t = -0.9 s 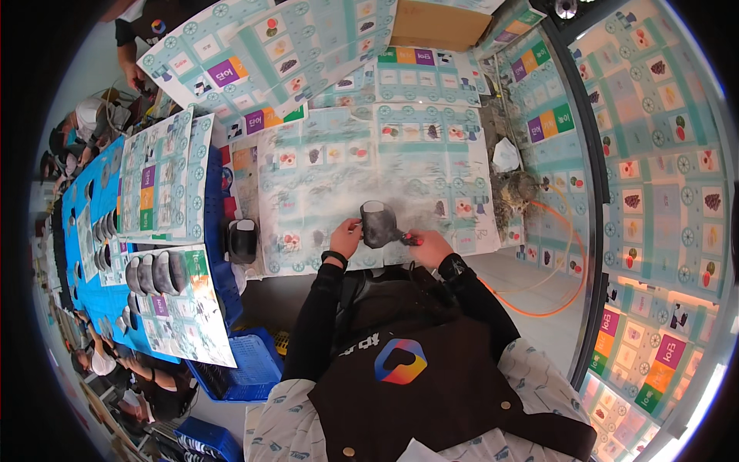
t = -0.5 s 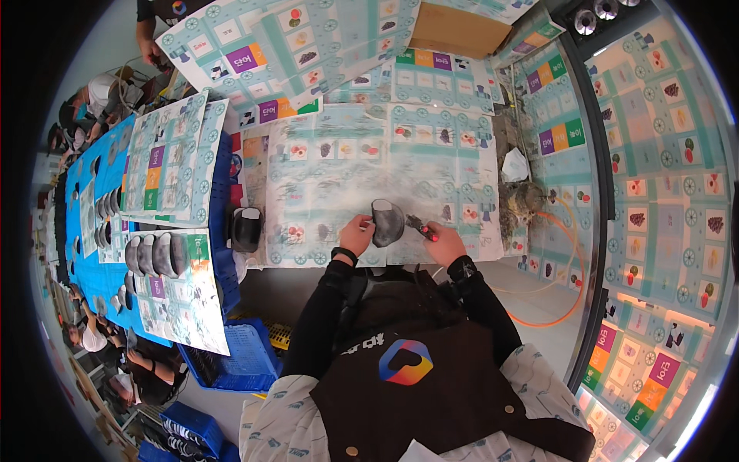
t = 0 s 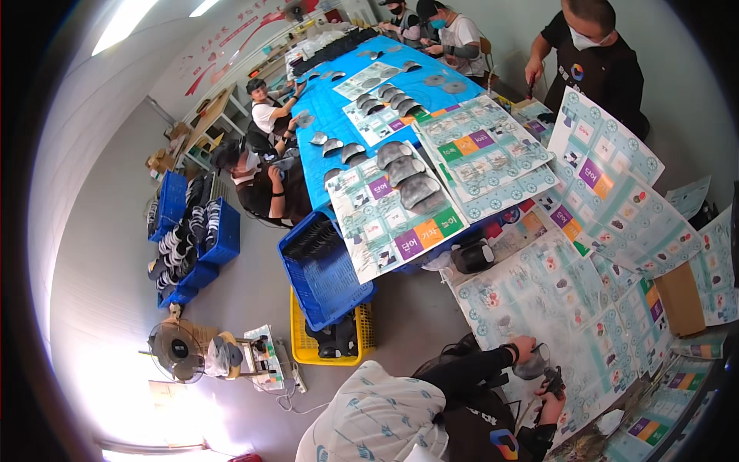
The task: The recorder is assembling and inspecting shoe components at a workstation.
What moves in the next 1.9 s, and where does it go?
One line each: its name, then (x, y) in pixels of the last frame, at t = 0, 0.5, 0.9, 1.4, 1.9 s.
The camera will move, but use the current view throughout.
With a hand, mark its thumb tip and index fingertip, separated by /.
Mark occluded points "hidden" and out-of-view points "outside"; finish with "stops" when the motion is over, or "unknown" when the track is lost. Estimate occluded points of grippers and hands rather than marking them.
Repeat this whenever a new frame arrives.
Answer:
red and black spray gun with orange hose: (553, 382) (544, 379) (542, 376) (536, 381) (539, 382)
left hand: (532, 352)/(531, 344) (489, 320)/(497, 315) (490, 324)/(491, 322) (511, 327)/(511, 325) (528, 338)/(523, 334)

